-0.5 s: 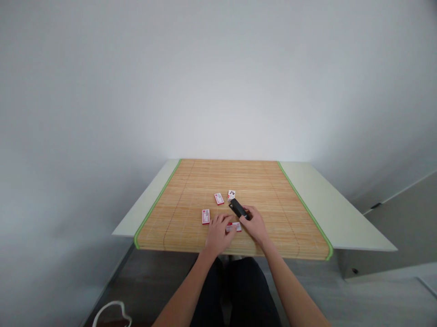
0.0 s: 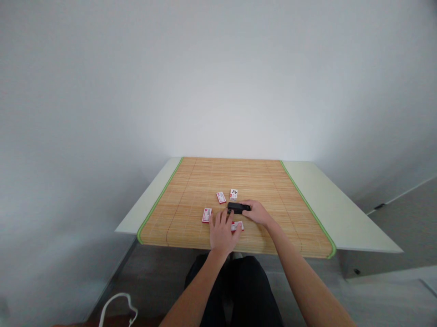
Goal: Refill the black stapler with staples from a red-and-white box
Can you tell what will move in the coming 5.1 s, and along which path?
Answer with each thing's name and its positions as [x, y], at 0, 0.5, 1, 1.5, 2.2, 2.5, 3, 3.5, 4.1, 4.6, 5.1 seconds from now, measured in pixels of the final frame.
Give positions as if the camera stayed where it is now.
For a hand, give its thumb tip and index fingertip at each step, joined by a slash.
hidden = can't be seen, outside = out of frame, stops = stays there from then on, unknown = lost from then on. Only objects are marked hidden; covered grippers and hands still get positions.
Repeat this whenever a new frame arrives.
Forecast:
black stapler: [239, 208] [237, 208] [241, 207] [248, 208] stops
red-and-white staple box with sliding tray: [237, 226] [237, 225] [237, 225] [237, 225] [238, 224] [240, 225] [246, 226] [248, 226] [244, 226] stops
left hand: [239, 224]/[236, 211] [240, 226]/[235, 212] [240, 226]/[236, 210] [238, 226]/[234, 211] [234, 229]/[236, 220] [235, 231]/[237, 221] [231, 231]/[233, 222] [230, 231]/[232, 222] [235, 226]/[232, 211] [236, 229]/[233, 211] [233, 234]/[234, 222]
right hand: [245, 213]/[238, 205] [240, 212]/[234, 207] [251, 200]/[249, 195] [273, 212]/[273, 206] [248, 230]/[247, 229] [248, 231]/[246, 219] [255, 232]/[252, 223] [256, 232]/[253, 224] [240, 211]/[238, 206] [235, 205]/[234, 205] [235, 211]/[234, 211]

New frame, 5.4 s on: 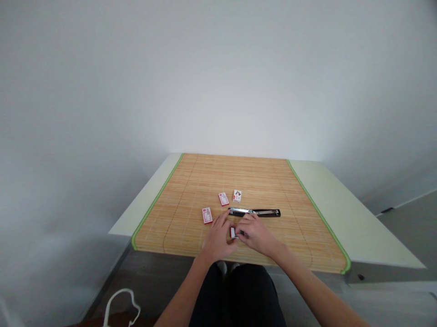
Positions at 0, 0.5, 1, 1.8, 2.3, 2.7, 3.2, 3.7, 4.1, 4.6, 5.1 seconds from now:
black stapler: [253, 213] [253, 213] [253, 213] [253, 213] [253, 212] [244, 210] [243, 210] [255, 214] stops
red-and-white staple box with sliding tray: [235, 233] [235, 232] [251, 231] [246, 232] [247, 232] [247, 232] [247, 232] [242, 228] [238, 225] [237, 213] [223, 211]
small red-and-white staple box: [223, 198] [223, 198] [223, 198] [223, 198] [223, 198] [223, 198] [223, 198] [223, 198] [223, 198] [222, 194] [198, 197]
small white box with dark picture: [237, 195] [237, 195] [237, 195] [237, 195] [237, 195] [237, 195] [237, 195] [237, 195] [237, 195] [238, 194] [211, 194]
left hand: [235, 240]/[237, 230] [235, 240]/[238, 229] [230, 240]/[232, 229] [238, 235]/[236, 229] [238, 226]/[239, 212] [240, 227]/[239, 213] [243, 233]/[240, 216] [240, 236]/[242, 221] [239, 233]/[238, 217] [241, 217]/[245, 198] [212, 208]/[218, 196]
right hand: [239, 235]/[238, 237] [238, 231]/[237, 234] [265, 240]/[261, 227] [261, 237]/[260, 229] [275, 217]/[273, 208] [251, 208]/[249, 200] [247, 214]/[241, 203] [257, 218]/[255, 213] stops

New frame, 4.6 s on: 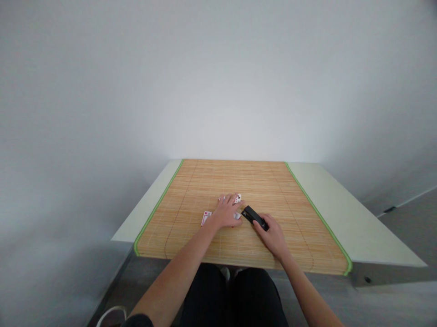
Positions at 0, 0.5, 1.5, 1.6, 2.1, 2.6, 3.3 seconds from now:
black stapler: [255, 217] [254, 218] [223, 218] [215, 215] [203, 208] stops
red-and-white staple box with sliding tray: [237, 216] [223, 215] [195, 211] stops
small red-and-white staple box: [206, 217] hidden hidden hidden hidden [187, 213] [190, 211]
small red-and-white staple box: [222, 198] [199, 202] [191, 199] stops
small white box with dark picture: [238, 198] [211, 198] [201, 196] stops
left hand: [241, 220]/[245, 201] [213, 213]/[218, 200] [199, 217]/[195, 205] [198, 217]/[195, 206] [194, 215]/[193, 207] [192, 210]/[191, 201] [194, 207]/[193, 199]
right hand: [257, 222]/[255, 217] [257, 222]/[255, 218] [224, 225]/[225, 215] [215, 222]/[217, 217] [201, 216]/[204, 216] stops

